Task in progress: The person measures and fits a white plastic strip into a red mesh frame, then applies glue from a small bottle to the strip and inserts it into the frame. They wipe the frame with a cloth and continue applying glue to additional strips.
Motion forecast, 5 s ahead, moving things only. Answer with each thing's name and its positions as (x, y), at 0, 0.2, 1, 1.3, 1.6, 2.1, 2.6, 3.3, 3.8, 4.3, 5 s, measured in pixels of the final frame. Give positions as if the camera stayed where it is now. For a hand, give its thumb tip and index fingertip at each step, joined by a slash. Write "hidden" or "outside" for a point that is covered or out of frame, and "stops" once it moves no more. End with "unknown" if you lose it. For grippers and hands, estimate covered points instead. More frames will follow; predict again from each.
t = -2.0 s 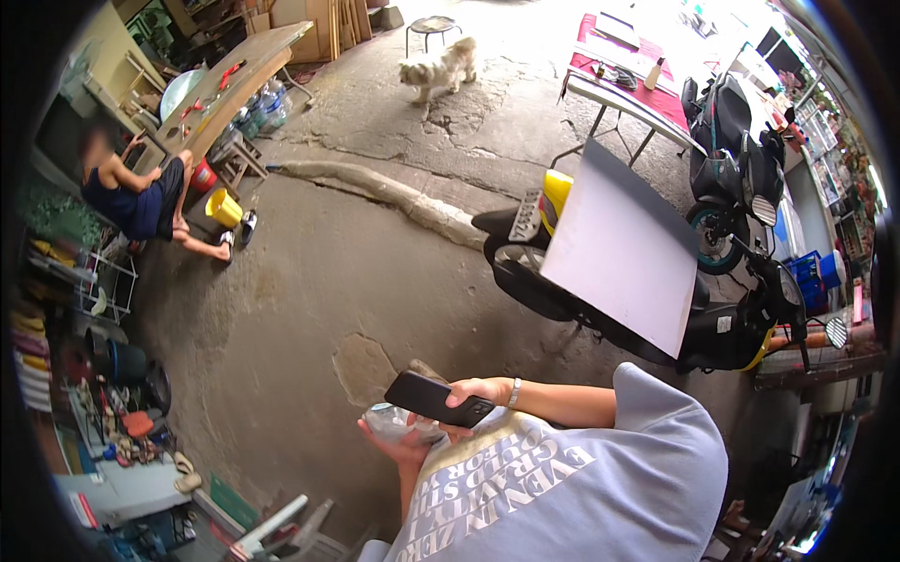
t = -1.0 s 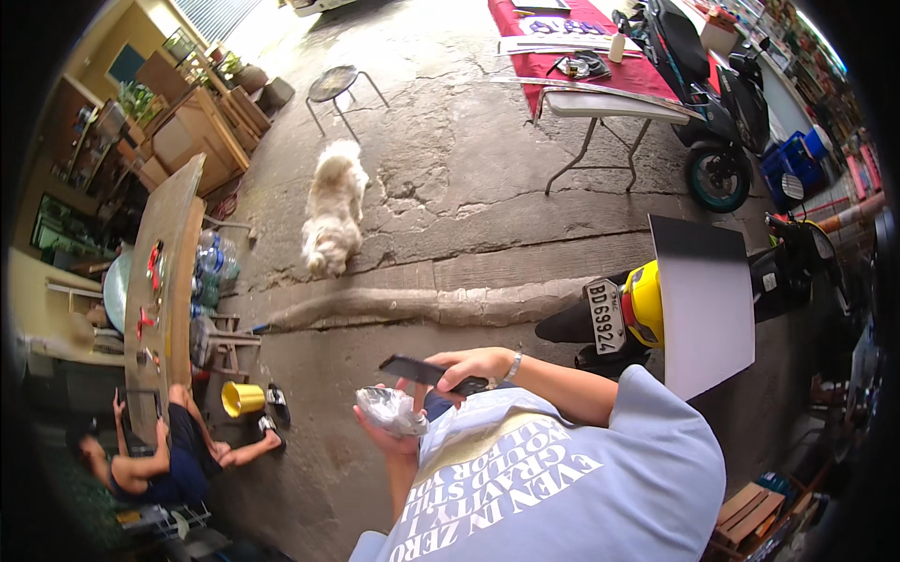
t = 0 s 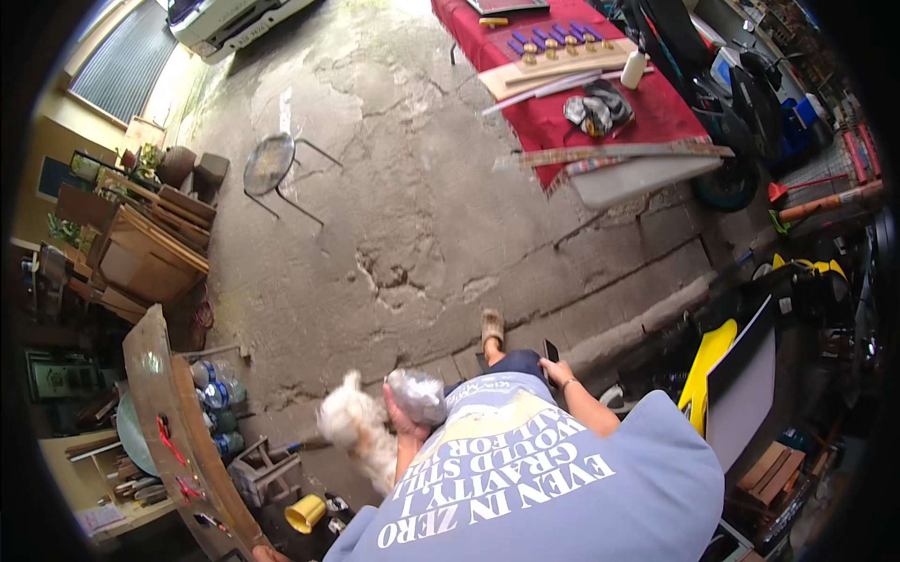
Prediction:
black smartphone: (551, 353) (512, 251) (556, 126) (582, 123) (583, 129) (573, 115) stops
small clear plastic bag: (416, 396) (392, 348) (343, 136) (350, 100) (371, 66) (437, 28) (453, 9) (521, 22) (648, 113) (642, 93) (642, 93)
thin white plastic strip: hidden hidden (557, 77) (557, 77) (557, 77) (557, 77) (557, 77) (557, 77) (557, 77) (557, 77) (581, 94)
left hand: (381, 386)/(409, 375) (355, 343)/(384, 331) (324, 129)/(347, 133) (334, 94)/(353, 99) (357, 62)/(375, 70) (432, 21)/(446, 36) (459, 16)/(463, 28) (535, 31)/(531, 44) (492, 8)/(495, 20) (470, 11)/(471, 24) (485, 11)/(484, 20)
right hand: (538, 362)/(548, 367) (502, 267)/(516, 261) (539, 127)/(563, 149) (566, 127)/(590, 147) (570, 133)/(595, 146) (449, 11)/(465, 11) (450, 16)/(459, 13) (528, 26)/(529, 24) (659, 119)/(660, 123) (584, 82)/(584, 91) (542, 102)/(547, 107)

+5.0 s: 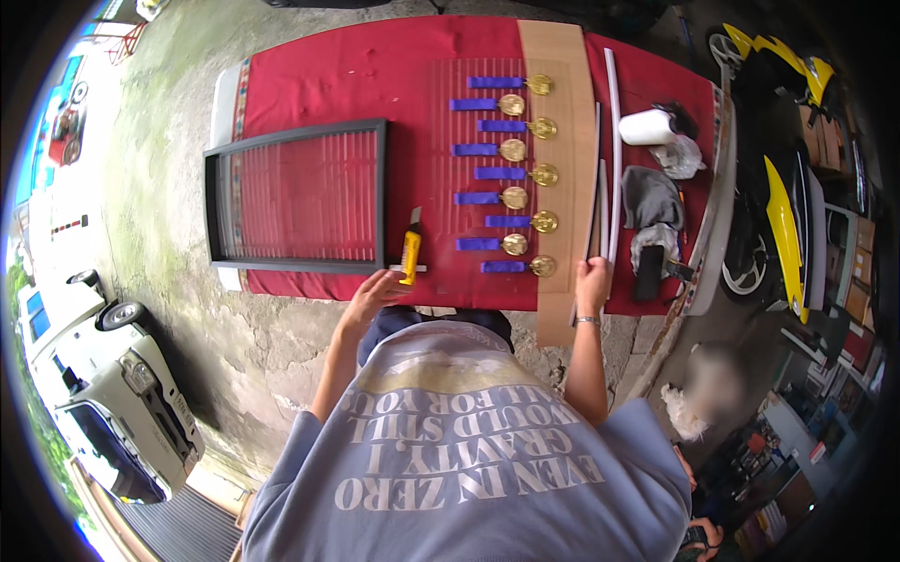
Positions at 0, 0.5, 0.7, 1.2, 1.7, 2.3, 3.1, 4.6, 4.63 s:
thin white plastic strip: (595, 197) (329, 186) (260, 242) (293, 247) (289, 245) (291, 236) (290, 250) (318, 258) (326, 257)
left hand: (389, 274)/(404, 276) (325, 261)/(321, 242) (290, 255)/(288, 234) (281, 250)/(285, 242) (282, 247)/(284, 241) (283, 244)/(286, 234) (240, 249)/(239, 244) (261, 280)/(278, 274) (267, 281)/(285, 274)
right hand: (582, 261)/(593, 261) (413, 259)/(419, 254) (336, 254)/(337, 248) (324, 251)/(325, 244) (386, 248)/(386, 242) (390, 238)/(395, 237) (385, 243)/(387, 243) (427, 215)/(432, 210) (439, 216)/(444, 209)

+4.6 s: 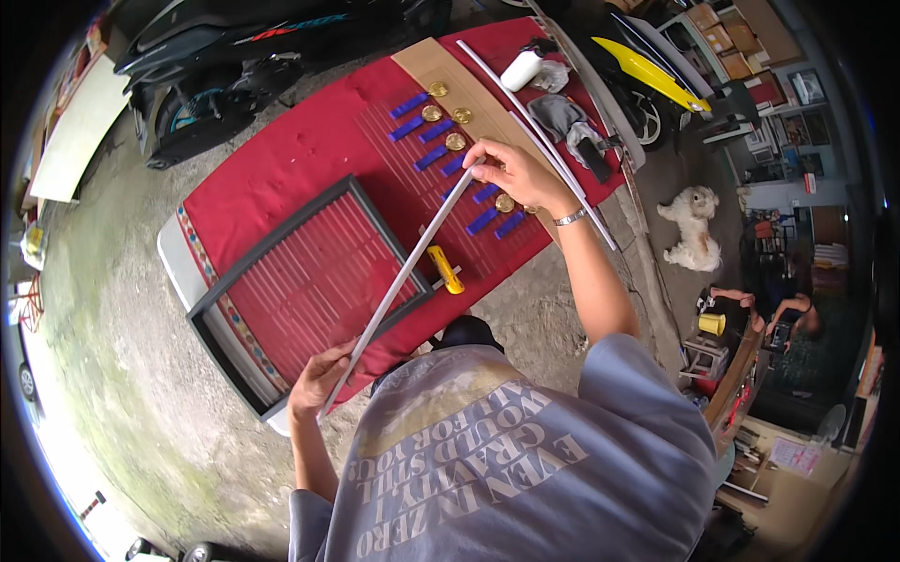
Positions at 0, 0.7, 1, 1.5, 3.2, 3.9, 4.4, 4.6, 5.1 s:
thin white plastic strip: (402, 274) (368, 241) (379, 250) (371, 241) hidden hidden hidden hidden hidden
left hand: (345, 363)/(355, 348) (396, 282)/(384, 272) (401, 280)/(392, 269) (409, 281)/(401, 277) (609, 317)/(606, 313) (637, 304)/(622, 296) (667, 267)/(652, 266) (674, 248)/(659, 246) (698, 197)/(691, 192)
right hand: (472, 174)/(469, 170) (593, 158)/(588, 160) (561, 186)/(556, 189) (529, 221)/(530, 222) (589, 355)/(574, 358) (626, 346)/(613, 346) (679, 284)/(673, 285) (687, 260)/(681, 261) (712, 197)/(706, 199)

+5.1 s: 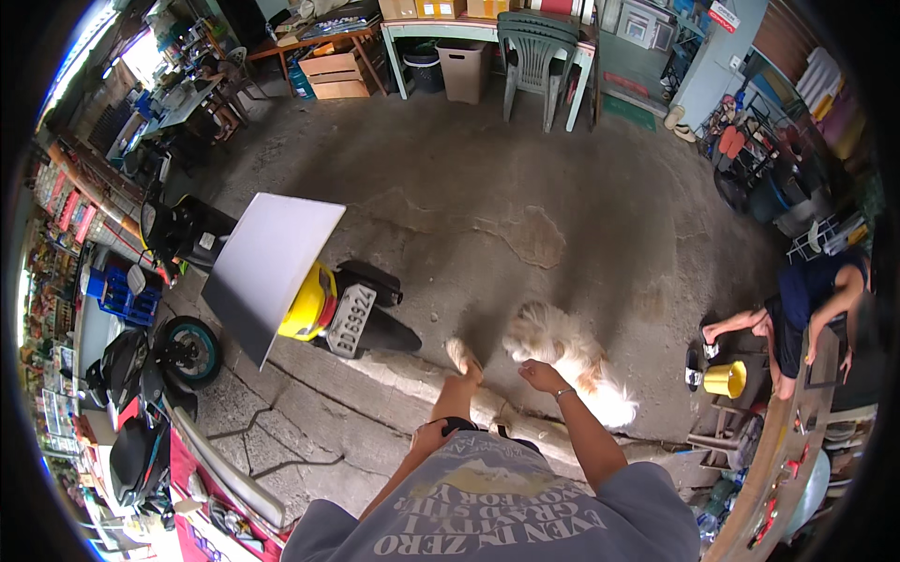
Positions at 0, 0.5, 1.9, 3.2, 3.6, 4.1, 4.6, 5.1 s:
small white glue bottle: hidden hidden (272, 38) (272, 38) (277, 37) (257, 57) (235, 71) (234, 74)
left hand: (458, 430)/(444, 428) (443, 274)/(435, 278) (332, 136)/(335, 145) (240, 114)/(244, 116) (254, 106)/(257, 108) (249, 88)/(252, 92) (239, 69)/(234, 76) (238, 79)/(240, 83)
right hand: (519, 370)/(523, 367) (533, 336)/(537, 342) (443, 99)/(450, 104) (310, 52)/(314, 52) (279, 43)/(287, 37) (257, 63)/(260, 64) (247, 77)/(245, 78) (246, 76)/(246, 81)

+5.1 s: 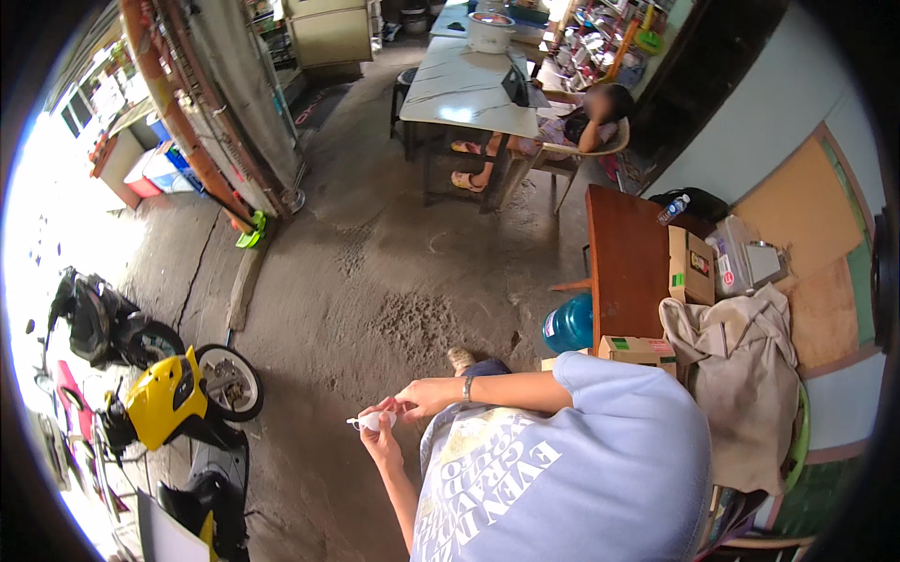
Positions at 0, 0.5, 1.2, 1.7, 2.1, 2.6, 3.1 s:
small white glue bottle: (373, 420) (396, 322) (502, 182) (568, 115) (598, 111) (621, 113) (654, 104)
left hand: (382, 413)/(381, 409) (410, 324)/(406, 328) (506, 201)/(497, 205) (570, 137)/(562, 139) (598, 129)/(590, 130) (623, 131)/(619, 132) (655, 116)/(651, 117)
right hand: (406, 423)/(401, 413) (446, 342)/(445, 335) (537, 211)/(538, 217) (579, 187)/(580, 194) (595, 178)/(595, 185) (631, 189)/(632, 198) (636, 241)/(633, 251)

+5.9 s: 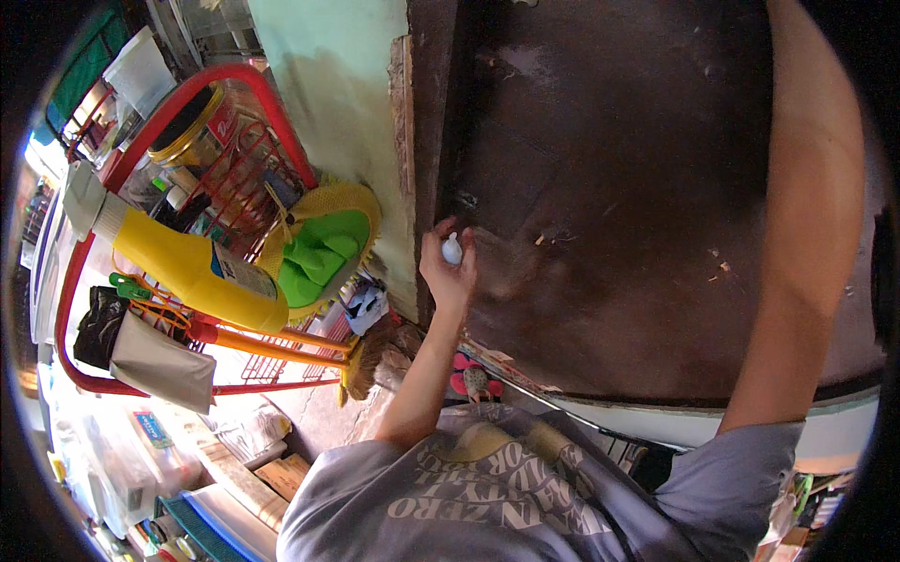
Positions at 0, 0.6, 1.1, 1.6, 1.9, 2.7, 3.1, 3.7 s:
small white glue bottle: (451, 250) (453, 236) (424, 232) (430, 259) (558, 374) (650, 552) outside outside
left hand: (466, 231)/(451, 224) (467, 230)/(452, 225) (448, 220)/(439, 226) (426, 242)/(414, 242) (578, 372)/(577, 361) outside/(644, 556) outside outside

